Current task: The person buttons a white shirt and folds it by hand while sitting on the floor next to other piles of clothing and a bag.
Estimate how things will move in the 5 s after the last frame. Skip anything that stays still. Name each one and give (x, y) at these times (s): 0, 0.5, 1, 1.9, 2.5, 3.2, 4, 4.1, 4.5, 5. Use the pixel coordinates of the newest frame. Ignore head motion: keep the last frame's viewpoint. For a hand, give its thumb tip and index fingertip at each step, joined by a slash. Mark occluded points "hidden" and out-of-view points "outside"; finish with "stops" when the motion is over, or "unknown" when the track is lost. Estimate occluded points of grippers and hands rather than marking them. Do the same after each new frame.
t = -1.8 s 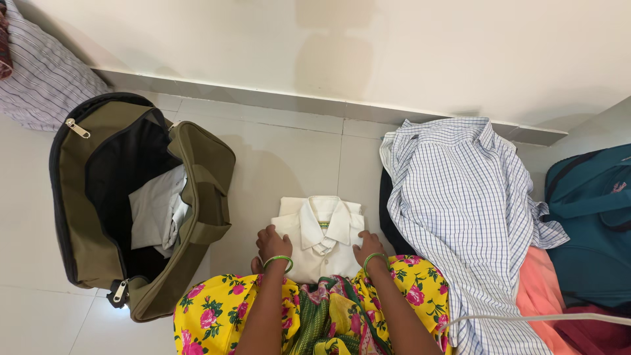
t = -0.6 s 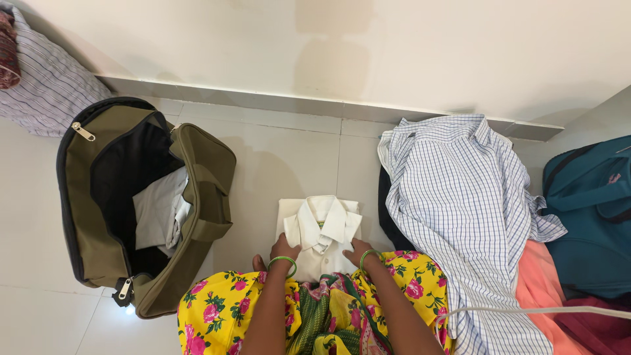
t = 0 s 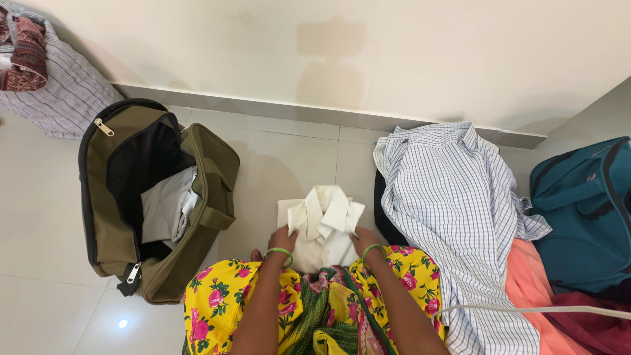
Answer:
white short-sleeved collared shirt: (323, 233) (327, 177) (349, 156) (419, 83) (368, 144) (318, 192) (311, 194) (311, 194) (311, 194) (305, 193)
left hand: (298, 231)/(294, 228) (285, 170)/(279, 167) (286, 114)/(283, 108) outside (317, 79)/(288, 31) (298, 222)/(286, 199) (299, 255)/(297, 227) (303, 252)/(296, 226) stops
right hand: (350, 235)/(356, 235) (371, 174)/(374, 173) (416, 122)/(417, 111) outside (414, 89)/(463, 55) (369, 226)/(377, 205) (372, 232)/(376, 223) (372, 230)/(375, 224) (364, 237)/(378, 228) (334, 252)/(327, 234)

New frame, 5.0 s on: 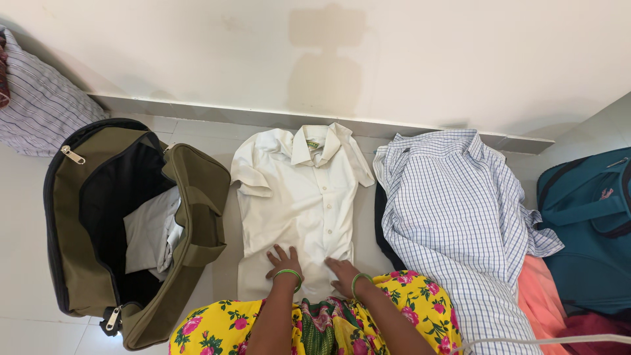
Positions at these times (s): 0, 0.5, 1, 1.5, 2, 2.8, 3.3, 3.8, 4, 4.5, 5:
white short-sleeved collared shirt: (301, 212) (301, 212) (301, 211) (302, 210) (311, 211) stops
left hand: (302, 278)/(291, 246) (300, 279)/(291, 247) (292, 279)/(292, 247) (289, 280)/(291, 246) (288, 289)/(291, 247) (302, 263)/(303, 244) (295, 269)/(297, 243) (299, 272)/(302, 244) (301, 270)/(302, 244) (322, 284)/(330, 247) (320, 290)/(323, 246)
right hand: (333, 278)/(325, 258) (350, 256)/(360, 250) (349, 251)/(352, 255) (353, 246)/(352, 237) (395, 226)/(404, 221) (348, 264)/(344, 248) (341, 268)/(338, 256) (346, 255)/(354, 256) (347, 251)/(356, 260) (338, 261)/(335, 248) (347, 271)/(345, 244)

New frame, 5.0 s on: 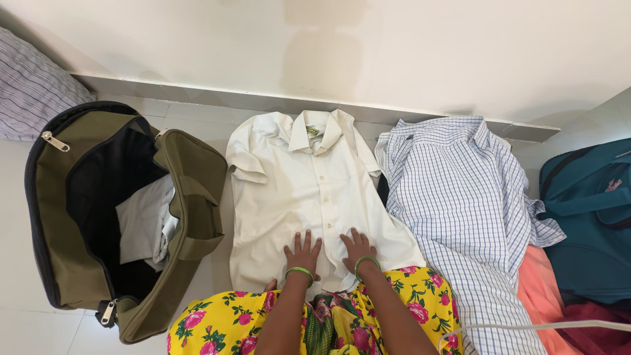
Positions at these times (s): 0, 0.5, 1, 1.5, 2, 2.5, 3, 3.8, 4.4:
left hand: (317, 281)/(320, 237) (311, 264)/(316, 245) (312, 261)/(309, 253) (319, 243)/(315, 238) (321, 241)/(317, 240) (321, 241)/(318, 241) (322, 242)/(319, 242) (324, 240)/(321, 238) (327, 245)/(332, 237)
right hand: (345, 262)/(342, 235) (344, 275)/(339, 245) (338, 273)/(337, 264) (331, 250)/(331, 241) (328, 247)/(329, 240) (328, 243)/(329, 240) (328, 242)/(330, 241) (328, 242)/(330, 241) (334, 232)/(335, 230)

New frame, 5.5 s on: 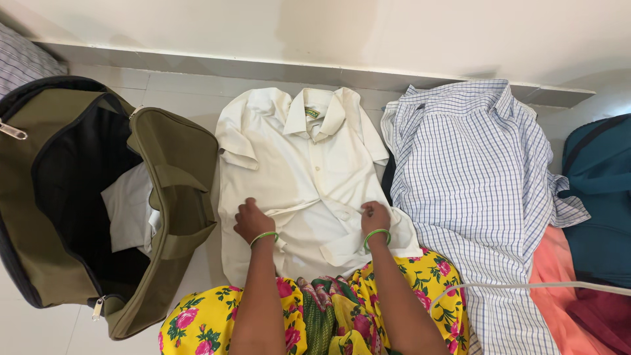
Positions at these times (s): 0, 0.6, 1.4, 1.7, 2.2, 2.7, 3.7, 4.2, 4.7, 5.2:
left hand: (262, 215)/(255, 202) (309, 224)/(309, 208) (293, 254)/(285, 224) (296, 268)/(285, 242) (321, 237)/(322, 214) (316, 242)/(316, 215) (315, 232)/(310, 229) (318, 232)/(312, 230) stops
right hand: (366, 212)/(364, 207) (340, 220)/(335, 206) (359, 246)/(358, 234) (350, 265)/(355, 253) (329, 242)/(329, 217) (337, 241)/(338, 220) (323, 254)/(323, 248) (324, 234)/(327, 230) stops

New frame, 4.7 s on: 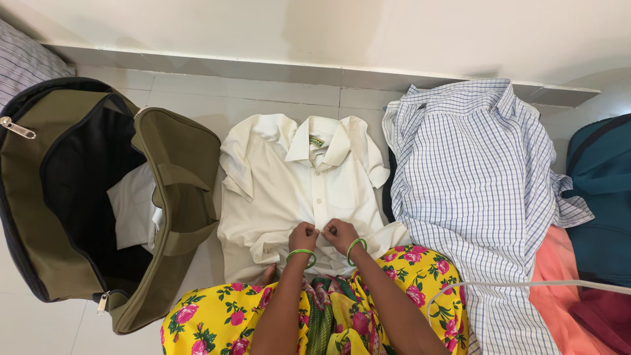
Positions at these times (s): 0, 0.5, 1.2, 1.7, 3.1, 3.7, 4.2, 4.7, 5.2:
left hand: (318, 231)/(313, 229) (320, 232)/(316, 230) (323, 230)/(321, 227) (320, 229)/(321, 226) (289, 207)/(293, 188) (313, 234)/(304, 204) (297, 258)/(293, 234) (316, 230)/(313, 231) (319, 226)/(314, 226)
right hand: (323, 232)/(328, 232) (325, 231)/(329, 231) (328, 231)/(329, 231) (325, 227)/(326, 231) (354, 212)/(346, 187) (359, 232)/(352, 200) (347, 254)/(344, 235) (334, 249)/(327, 246) (325, 237)/(325, 236)

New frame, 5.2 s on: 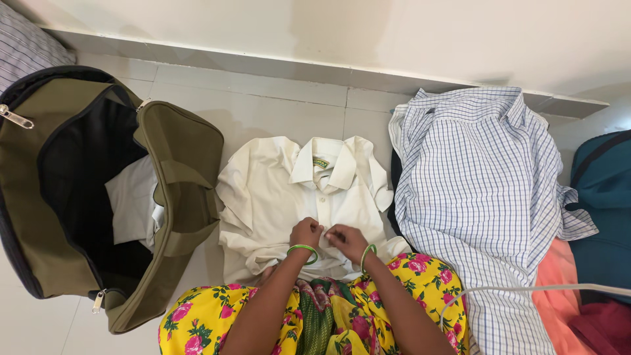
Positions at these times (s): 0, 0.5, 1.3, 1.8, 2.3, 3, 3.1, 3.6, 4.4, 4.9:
left hand: (322, 226)/(317, 226) (327, 229)/(321, 228) (330, 230)/(324, 230) (332, 232)/(327, 228) (330, 233)/(331, 229) (326, 233)/(328, 231) (326, 233)/(327, 230) (331, 230)/(332, 227) (317, 244)/(321, 221) (250, 207)/(245, 196)
right hand: (328, 239)/(328, 238) (331, 232)/(335, 231) (332, 233)/(337, 230) (335, 233)/(336, 229) (335, 234)/(339, 232) (337, 240)/(338, 229) (337, 239)/(340, 227) (342, 239)/(345, 223) (340, 236)/(327, 217) (378, 223)/(374, 221)

